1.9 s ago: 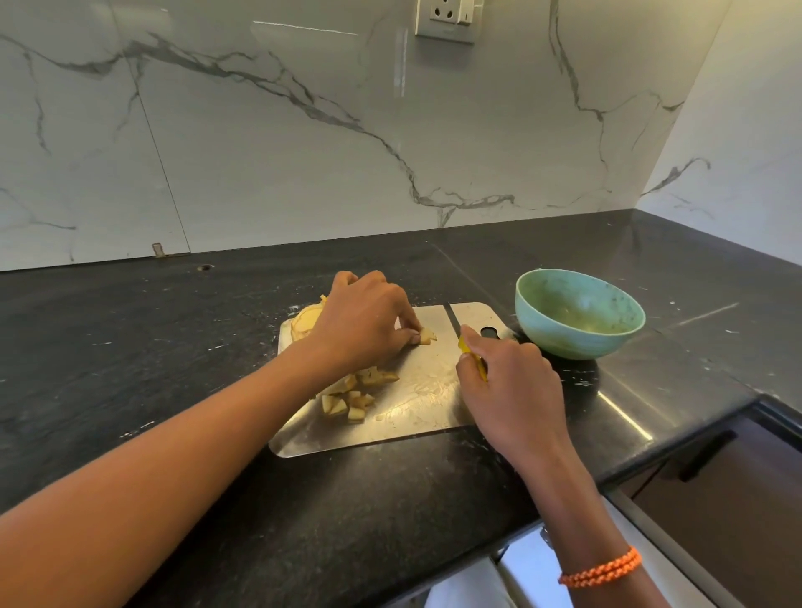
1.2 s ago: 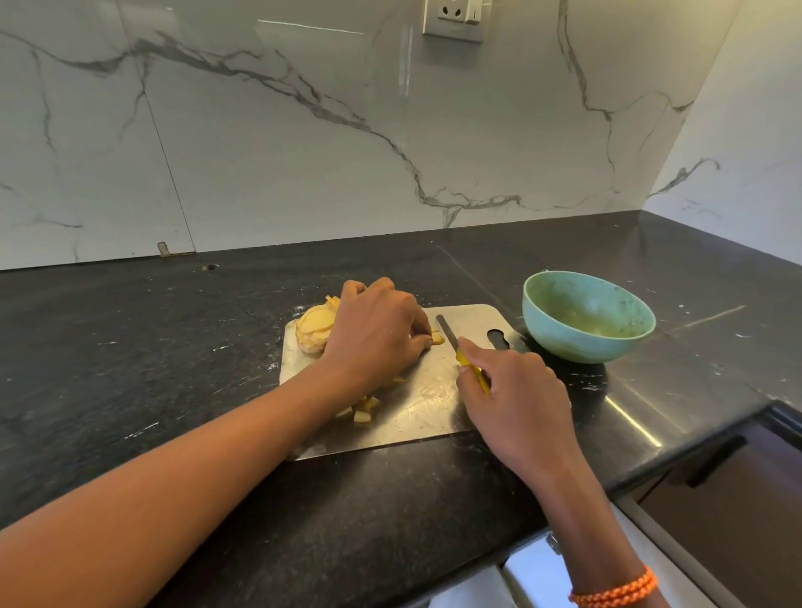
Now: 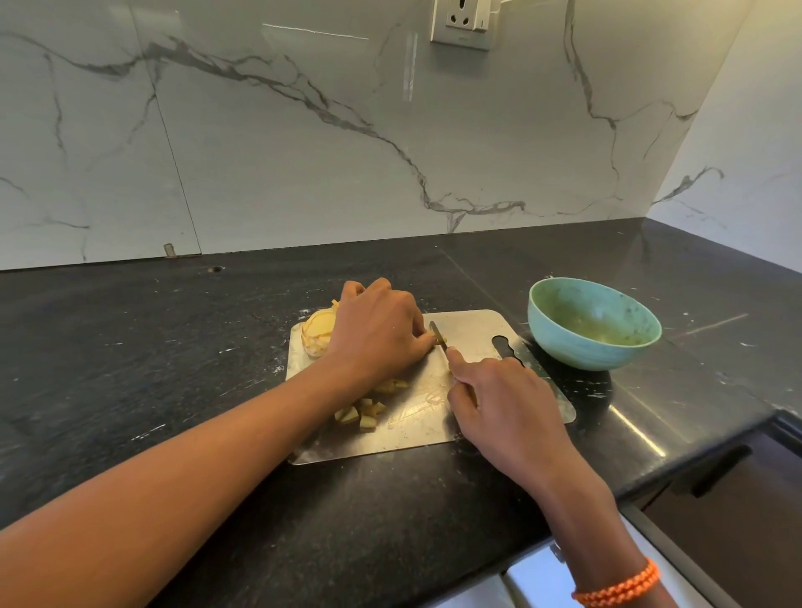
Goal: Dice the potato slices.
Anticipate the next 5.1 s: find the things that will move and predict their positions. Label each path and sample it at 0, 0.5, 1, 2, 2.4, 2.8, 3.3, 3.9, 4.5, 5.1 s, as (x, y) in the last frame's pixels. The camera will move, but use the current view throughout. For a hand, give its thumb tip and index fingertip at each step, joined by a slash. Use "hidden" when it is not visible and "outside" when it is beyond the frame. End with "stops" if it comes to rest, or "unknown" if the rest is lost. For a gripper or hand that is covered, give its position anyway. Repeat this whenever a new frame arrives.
yellow-handled knife: (451, 359) (464, 388) (443, 358) (435, 356) (433, 357) (448, 381) (509, 354) (481, 366) (428, 385) (434, 375)
potato slice: (434, 338) (435, 336) (435, 336) (426, 335) (431, 335) (431, 335) (432, 334) (419, 369) hidden hidden
left hand: (439, 326)/(417, 329) (436, 321)/(416, 322) (431, 323)/(417, 318) (411, 317)/(407, 309) (419, 320)/(408, 321) (420, 320)/(406, 325) (419, 313)/(435, 302) (407, 330)/(434, 353) (340, 294)/(359, 287) (333, 330)/(320, 315)
right hand: (454, 372)/(442, 335) (467, 405)/(455, 359) (444, 362)/(435, 328) (436, 358)/(429, 323) (433, 365)/(425, 332) (451, 393)/(443, 349) (510, 362)/(505, 324) (490, 369)/(480, 342) (440, 398)/(429, 367) (444, 385)/(436, 357)

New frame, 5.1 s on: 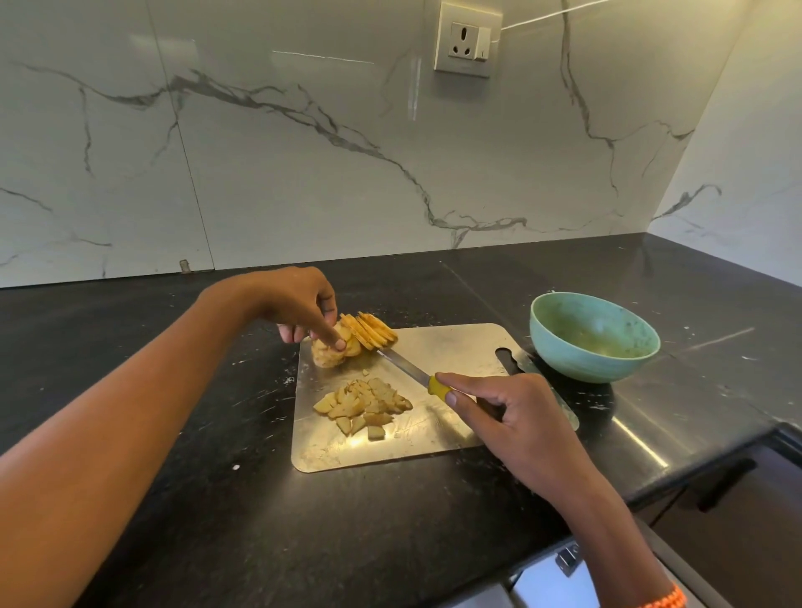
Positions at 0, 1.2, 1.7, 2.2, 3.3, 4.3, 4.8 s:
yellow-handled knife: (439, 386) (444, 383) (444, 384) (444, 384) (489, 363) (472, 373) (468, 370)
potato slice: (331, 340) (327, 336) (326, 337) (325, 341) (433, 368) (431, 356) (432, 352)
left hand: (341, 343)/(329, 328) (336, 328)/(335, 315) (330, 331)/(331, 321) (333, 341)/(330, 327) (435, 339)/(434, 308) (441, 355)/(449, 342) (443, 354)/(430, 336)
right hand: (449, 395)/(441, 368) (458, 390)/(449, 367) (458, 391)/(448, 368) (457, 390)/(448, 367) (501, 362)/(497, 344) (469, 380)/(469, 342) (469, 377)/(463, 340)

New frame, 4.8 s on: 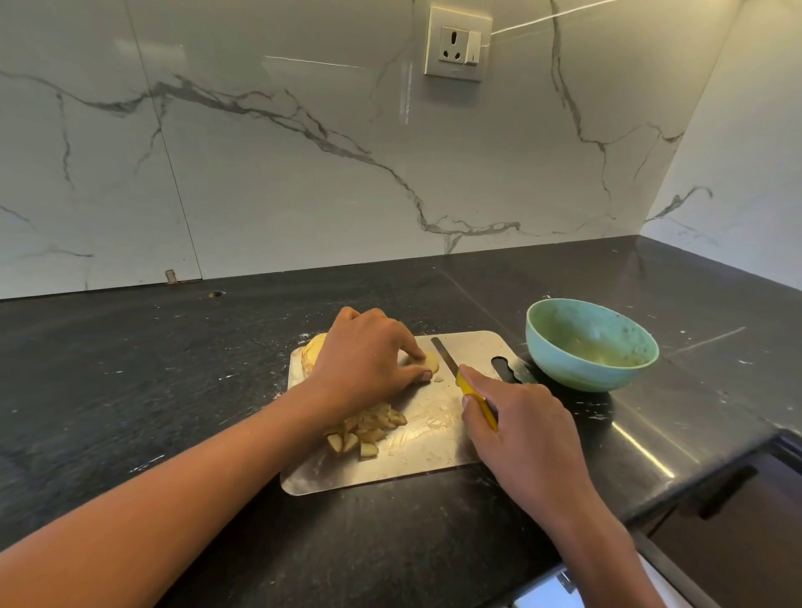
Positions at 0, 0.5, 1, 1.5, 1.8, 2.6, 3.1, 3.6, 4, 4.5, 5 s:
yellow-handled knife: (464, 382) (452, 386) (442, 379) (466, 413) (467, 397) (450, 399) (458, 394) (435, 384) (458, 414) (442, 387) (439, 395)
left hand: (438, 364)/(424, 345) (435, 359)/(419, 339) (435, 357)/(420, 337) (435, 356)/(415, 338) (429, 354)/(414, 336) (427, 351)/(413, 336) (428, 353)/(411, 342) (425, 350)/(411, 339) (426, 352)/(409, 339) (420, 350)/(410, 339) (417, 344)/(406, 340)
right hand: (465, 390)/(458, 351) (453, 391)/(442, 351) (440, 386)/(434, 344) (460, 426)/(453, 377) (466, 412)/(457, 367) (451, 409)/(440, 362) (457, 407)/(448, 363) (434, 387)/(425, 351) (457, 423)/(448, 377) (441, 392)/(432, 351) (438, 404)/(428, 362)

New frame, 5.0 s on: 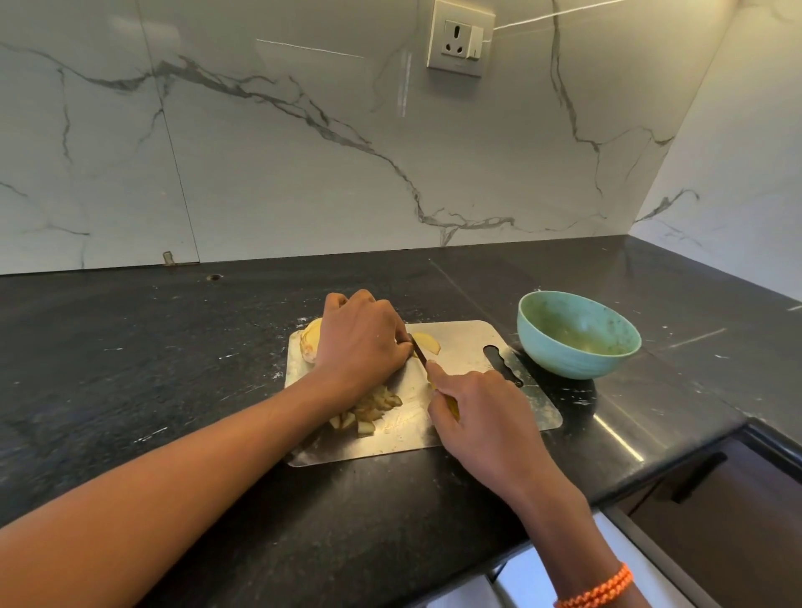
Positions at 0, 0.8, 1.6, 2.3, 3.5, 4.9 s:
yellow-handled knife: (434, 377) (477, 351) (464, 365) (460, 364) (465, 374) (438, 363)
left hand: (413, 330)/(402, 326) (421, 336)/(423, 325) (434, 331)/(425, 317) (416, 324)/(413, 313) (430, 335)/(417, 315) (420, 331)/(408, 315)
right hand: (432, 385)/(424, 346) (478, 363)/(470, 329) (465, 367)/(454, 336) (461, 371)/(452, 333) (463, 388)/(457, 346) (439, 362)/(430, 329)

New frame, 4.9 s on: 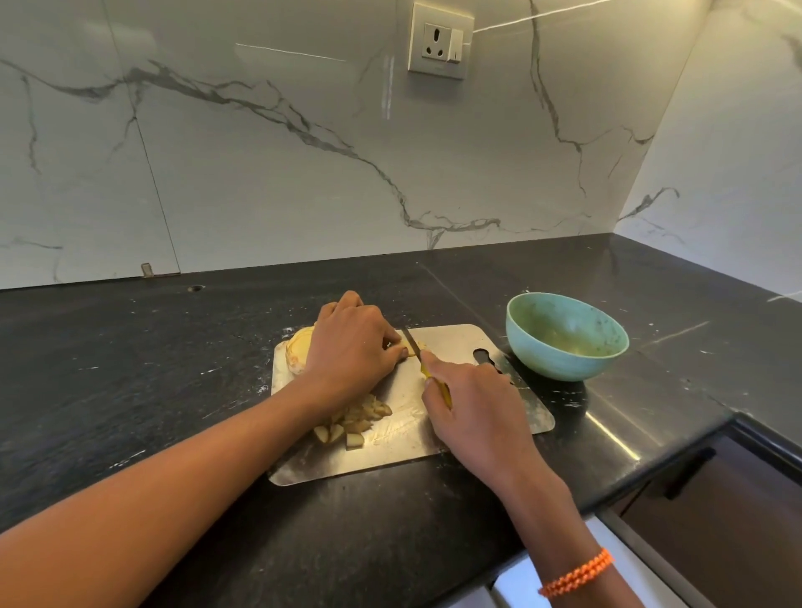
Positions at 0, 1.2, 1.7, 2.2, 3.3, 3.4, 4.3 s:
yellow-handled knife: (427, 371) (421, 370) (429, 390) (414, 370) (479, 363) (474, 362) (418, 398)
left hand: (408, 338)/(396, 321) (401, 333)/(391, 326) (405, 335)/(390, 333) (388, 327)/(384, 322) (411, 342)/(425, 327) (419, 348)/(432, 333) (335, 293)/(363, 302)
right hand: (428, 370)/(419, 336) (420, 371)/(412, 337) (428, 400)/(417, 356) (414, 372)/(404, 338) (482, 369)/(476, 339) (479, 370)/(473, 342) (433, 408)/(419, 376)

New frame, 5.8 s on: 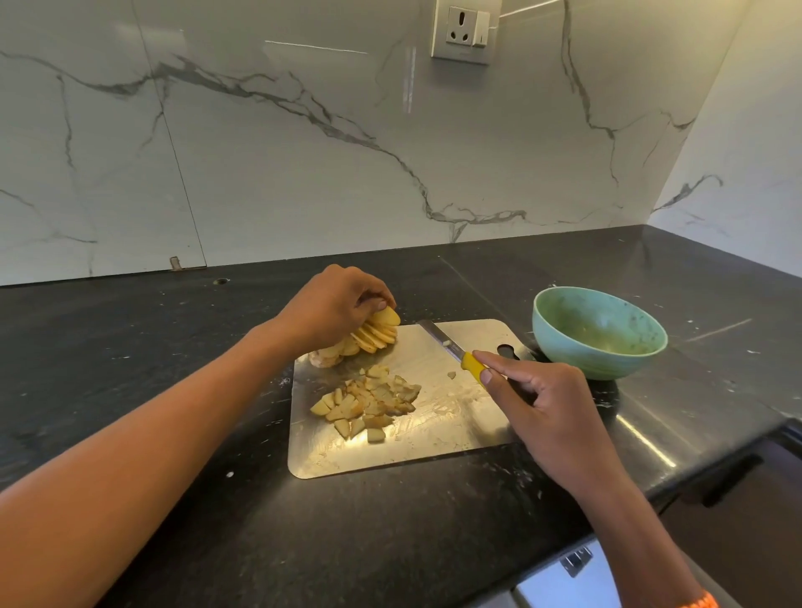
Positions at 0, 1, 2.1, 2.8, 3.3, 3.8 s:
yellow-handled knife: (472, 364) (479, 369) (458, 366) (477, 375) (454, 366) (453, 364)
potato slice: (383, 317) (437, 354) (438, 349) stops
left hand: (382, 299)/(394, 298) (445, 351)/(437, 338) (445, 340)/(430, 337) (441, 340)/(429, 334) stops
right hand: (488, 371)/(480, 344) (479, 378)/(476, 340) (460, 380)/(451, 341) (475, 390)/(471, 347) (455, 371)/(445, 336) (452, 370)/(444, 335)

